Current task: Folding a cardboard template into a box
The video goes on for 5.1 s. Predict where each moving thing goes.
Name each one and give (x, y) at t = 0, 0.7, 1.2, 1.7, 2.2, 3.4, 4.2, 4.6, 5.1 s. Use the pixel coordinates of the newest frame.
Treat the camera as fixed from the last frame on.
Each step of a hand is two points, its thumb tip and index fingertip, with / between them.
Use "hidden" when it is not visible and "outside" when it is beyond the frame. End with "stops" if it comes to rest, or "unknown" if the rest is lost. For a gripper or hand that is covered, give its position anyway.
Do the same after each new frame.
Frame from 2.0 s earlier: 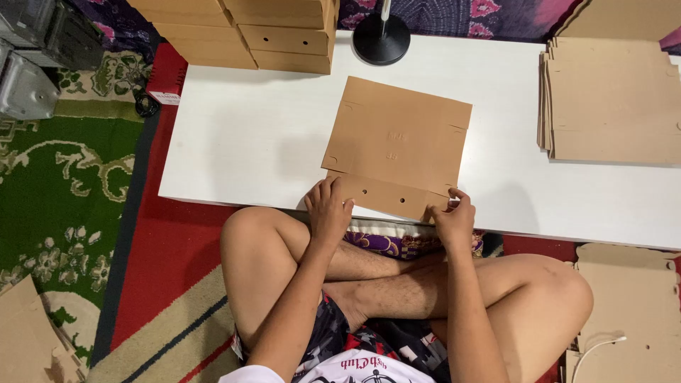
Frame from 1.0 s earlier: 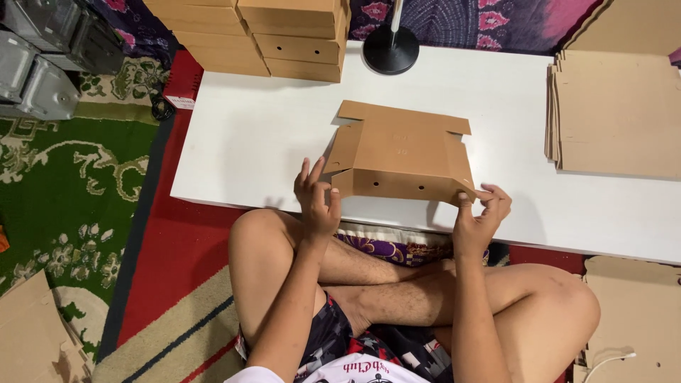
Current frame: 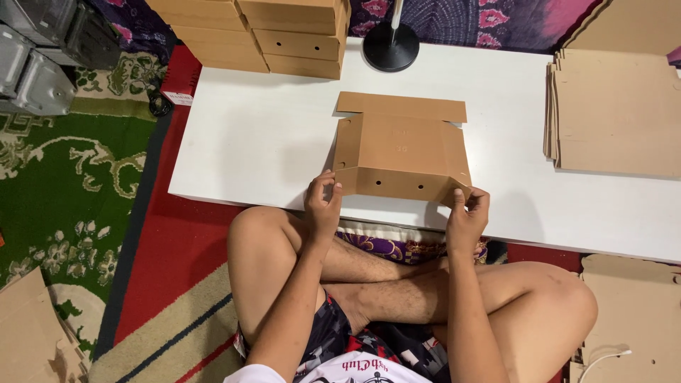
brown cardboard box template: (401, 148) (393, 151) (390, 150) (398, 150) (396, 154) (394, 162) (391, 160) (383, 134) (401, 147)
left hand: (337, 182)/(333, 185) (324, 179)/(322, 181) (321, 180)/(319, 183) (357, 194)/(323, 162) (366, 201)/(342, 168) (357, 202)/(342, 176) (395, 224)/(392, 200) (370, 181)/(375, 196) (345, 192)/(332, 184)
right hand: (459, 191)/(465, 191) (461, 194)/(466, 189) (430, 203)/(450, 179) (448, 189)/(461, 185) (454, 194)/(468, 180) (443, 196)/(471, 181) (454, 192)/(472, 180) (453, 187)/(456, 184) (448, 191)/(458, 181)

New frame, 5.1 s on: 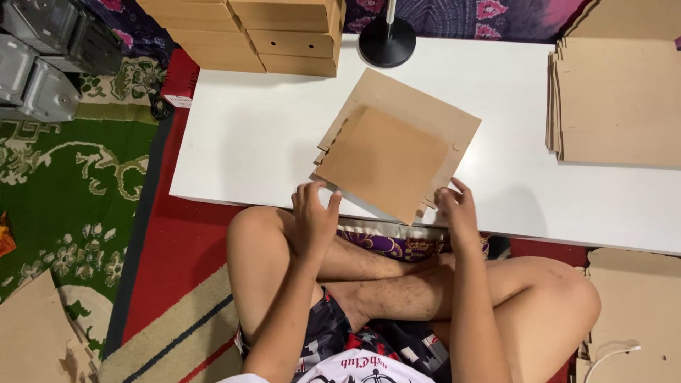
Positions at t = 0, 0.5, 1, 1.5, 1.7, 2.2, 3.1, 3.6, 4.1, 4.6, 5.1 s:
brown cardboard box template: (396, 147) (397, 143) (402, 140) (401, 141) (400, 145) (398, 148) (397, 114) (401, 108) stops
left hand: (339, 194)/(326, 187) (353, 197)/(335, 174) (357, 180)/(331, 164) (355, 179)/(332, 157) (342, 171)/(328, 159) (330, 164)/(331, 158) (363, 159)/(354, 136) (377, 120)/(366, 87) (371, 127)/(358, 87) (377, 119)/(363, 90) (385, 114)/(363, 94)
right hand: (444, 190)/(454, 180) (423, 198)/(447, 177) (430, 189)/(468, 164) (437, 184)/(473, 161) (455, 174)/(472, 162) (456, 171)/(461, 164) (415, 173)/(442, 148) (419, 170)/(445, 147) stops

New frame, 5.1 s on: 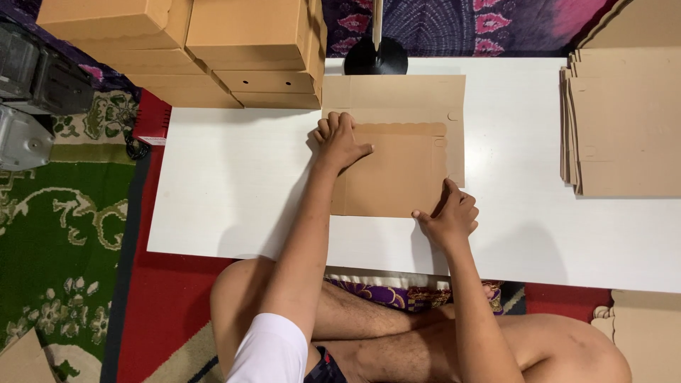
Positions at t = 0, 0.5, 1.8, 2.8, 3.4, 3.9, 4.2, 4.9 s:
brown cardboard box template: (393, 145) (393, 145) (390, 154) (379, 204) (385, 194) (391, 194) (400, 183) (394, 168)
left hand: (376, 151)/(351, 130) (363, 131)/(359, 114) (343, 164)/(344, 166) (320, 225)/(311, 213) (329, 180)/(316, 164) (333, 177)/(317, 160) (341, 167)/(324, 158) (335, 156)/(319, 141)
right hand: (414, 214)/(449, 181) (413, 214)/(449, 181) (433, 205)/(471, 185) (434, 238)/(449, 216) (435, 189)/(461, 164) (454, 177)/(458, 160) (461, 168)/(466, 156) (463, 155)/(471, 138)

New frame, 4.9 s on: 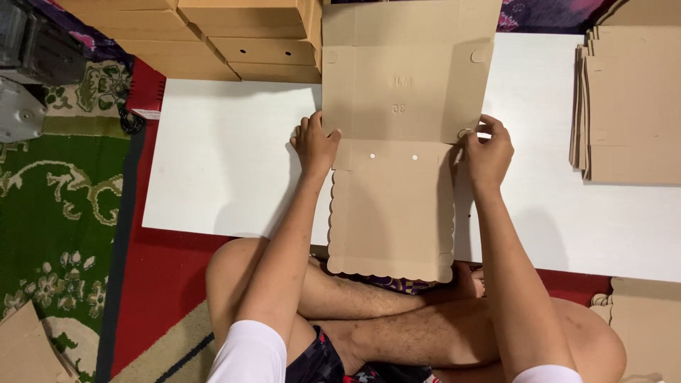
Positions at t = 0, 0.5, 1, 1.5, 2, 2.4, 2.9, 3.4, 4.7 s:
left hand: (337, 133)/(321, 116) (335, 129)/(321, 114) (365, 229)/(364, 209) (370, 252)/(366, 222) (363, 252)/(361, 240) (355, 233)/(348, 219) (378, 268)/(391, 234) (362, 270)/(350, 230) (388, 256)/(371, 218)
right hand: (472, 133)/(481, 116) (395, 167)/(422, 133) (418, 172)/(428, 139) (384, 236)/(388, 207) (399, 263)/(399, 234) (414, 241)/(430, 225) (380, 263)/(396, 223) (409, 266)/(440, 233) (397, 264)/(425, 227)

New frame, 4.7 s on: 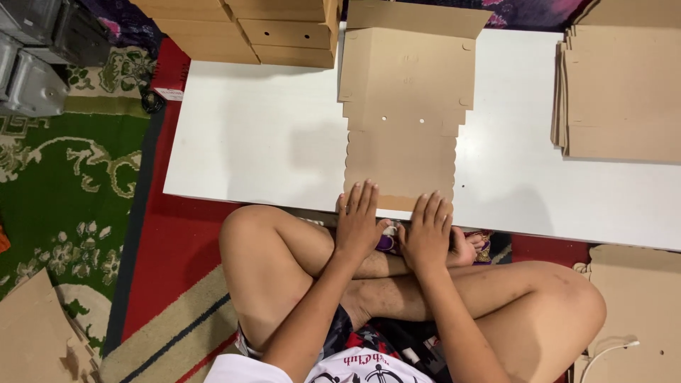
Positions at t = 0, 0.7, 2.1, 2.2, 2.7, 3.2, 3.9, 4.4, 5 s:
left hand: (391, 220)/(376, 187) (378, 203)/(377, 176) (383, 221)/(387, 202) (378, 224)/(381, 202) (367, 231)/(363, 205) (374, 236)/(384, 202) (368, 230)/(359, 196) (387, 227)/(374, 191) (394, 236)/(387, 201)
right hand: (398, 229)/(424, 195) (407, 205)/(446, 183) (398, 228)/(394, 204) (405, 238)/(402, 203) (403, 241)/(418, 205) (385, 245)/(388, 205) (401, 237)/(419, 198) (396, 239)/(395, 197) (401, 239)/(412, 193)

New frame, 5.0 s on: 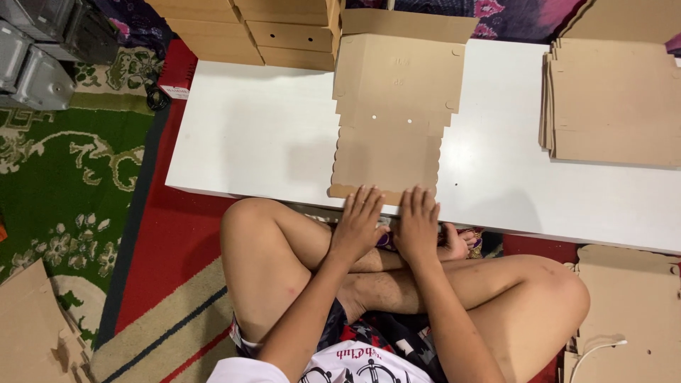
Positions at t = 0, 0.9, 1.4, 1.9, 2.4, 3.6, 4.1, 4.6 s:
left hand: (389, 228)/(383, 195) (364, 226)/(347, 186) (373, 228)/(383, 189) (377, 216)/(379, 188) (380, 214)/(352, 181) (376, 222)/(357, 190) (395, 226)/(393, 192) (372, 215)/(353, 185)
right hand: (396, 233)/(407, 188) (409, 229)/(417, 190) (382, 234)/(385, 192) (387, 236)/(387, 190) (409, 223)/(428, 190) (404, 234)/(422, 198) (390, 232)/(397, 195) (408, 227)/(428, 196)

